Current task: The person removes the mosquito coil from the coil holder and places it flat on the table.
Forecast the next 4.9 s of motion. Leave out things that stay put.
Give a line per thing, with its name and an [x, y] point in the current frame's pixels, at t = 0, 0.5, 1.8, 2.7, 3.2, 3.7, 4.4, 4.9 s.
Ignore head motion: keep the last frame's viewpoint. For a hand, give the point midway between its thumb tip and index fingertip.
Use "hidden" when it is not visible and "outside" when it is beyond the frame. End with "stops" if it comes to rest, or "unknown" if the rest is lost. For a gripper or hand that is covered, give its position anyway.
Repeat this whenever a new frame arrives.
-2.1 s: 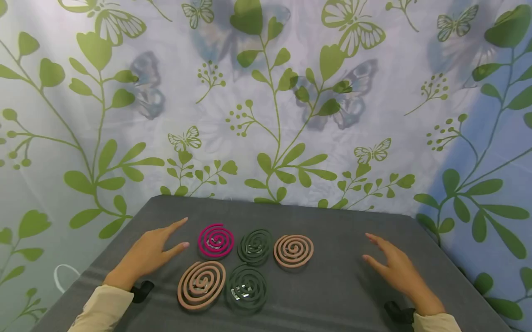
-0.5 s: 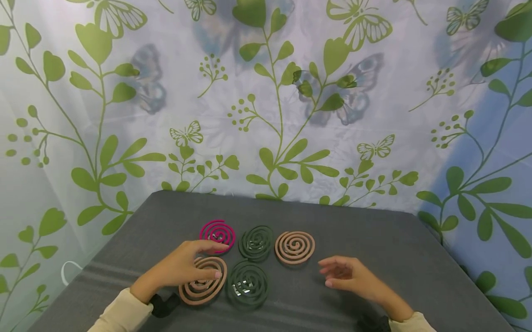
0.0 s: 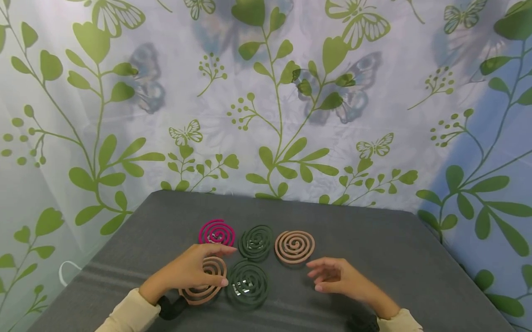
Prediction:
dark green mosquito coil: [248, 282] [248, 282] [248, 282] [248, 279] [254, 270] [268, 270] [290, 270] [304, 262]
left hand: [236, 267] [238, 270] [238, 275] [239, 274] [243, 268] [257, 268] [278, 269] [294, 262]
right hand: [316, 276] [303, 276] [271, 280] [268, 278] [274, 270] [289, 268] [309, 267] [324, 260]

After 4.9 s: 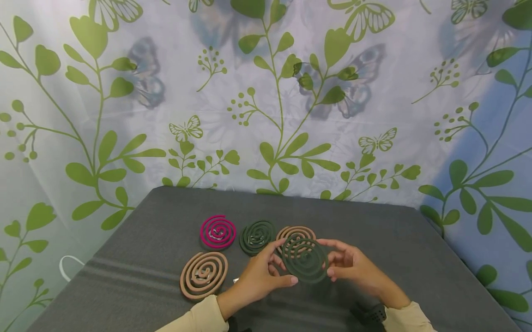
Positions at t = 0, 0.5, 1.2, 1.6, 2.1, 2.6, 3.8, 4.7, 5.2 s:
dark green mosquito coil: [305, 259] [318, 254] [334, 249] [341, 247] [346, 247] [346, 250] [339, 252] stops
left hand: [295, 259] [308, 254] [324, 250] [332, 249] [339, 249] [339, 252] [335, 260] [335, 259] [348, 260]
right hand: [325, 256] [338, 252] [353, 248] [360, 248] [368, 248] [368, 251] [362, 256] [360, 256] [358, 251]

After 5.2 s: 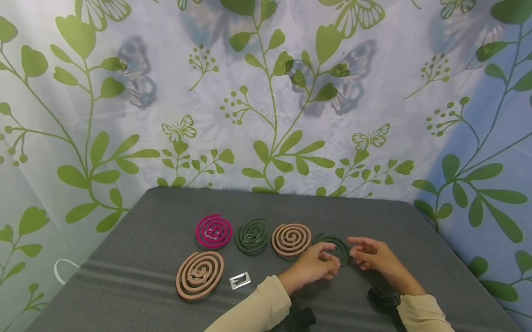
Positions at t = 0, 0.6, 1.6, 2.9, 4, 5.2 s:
left hand: [343, 256] [337, 247] [293, 259] [212, 240] [188, 252] [188, 264]
right hand: [353, 247] [347, 238] [320, 246] [280, 255] [252, 261] [227, 264]

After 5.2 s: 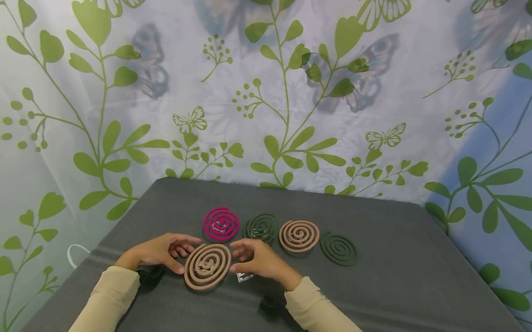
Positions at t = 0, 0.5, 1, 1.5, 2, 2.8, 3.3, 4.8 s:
tan mosquito coil: [208, 266] [207, 266] [207, 266] [208, 262] [211, 255] [230, 246] [241, 246] [283, 253]
left hand: [196, 257] [197, 258] [196, 259] [197, 253] [200, 248] [215, 238] [226, 239] [269, 248]
right hand: [235, 259] [231, 262] [230, 262] [230, 258] [234, 250] [253, 241] [263, 241] [305, 248]

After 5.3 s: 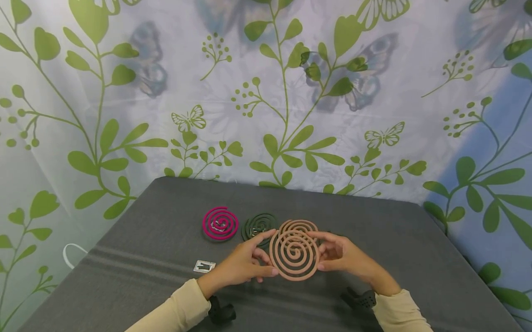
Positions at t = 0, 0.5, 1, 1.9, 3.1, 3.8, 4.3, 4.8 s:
tan mosquito coil: [294, 255] [310, 252] [327, 247] [351, 247] [377, 247] [385, 250] stops
left hand: [280, 251] [296, 248] [313, 245] [337, 244] [363, 244] [371, 247] [372, 250] [370, 253]
right hand: [316, 249] [330, 246] [346, 242] [369, 243] [397, 247] [407, 253] stops

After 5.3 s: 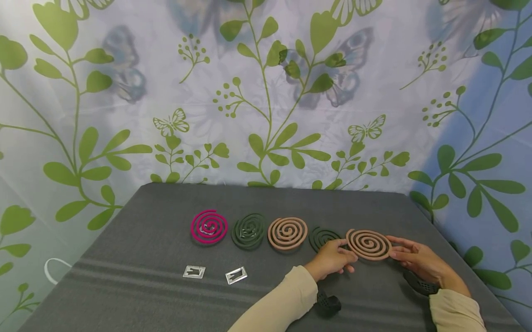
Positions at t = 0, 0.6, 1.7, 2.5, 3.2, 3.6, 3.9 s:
left hand: [358, 250] [358, 250] [365, 252] [366, 238] [353, 225] [330, 226] [308, 223]
right hand: [390, 247] [389, 246] [391, 239] [378, 223] [368, 217] [355, 219] [343, 224]

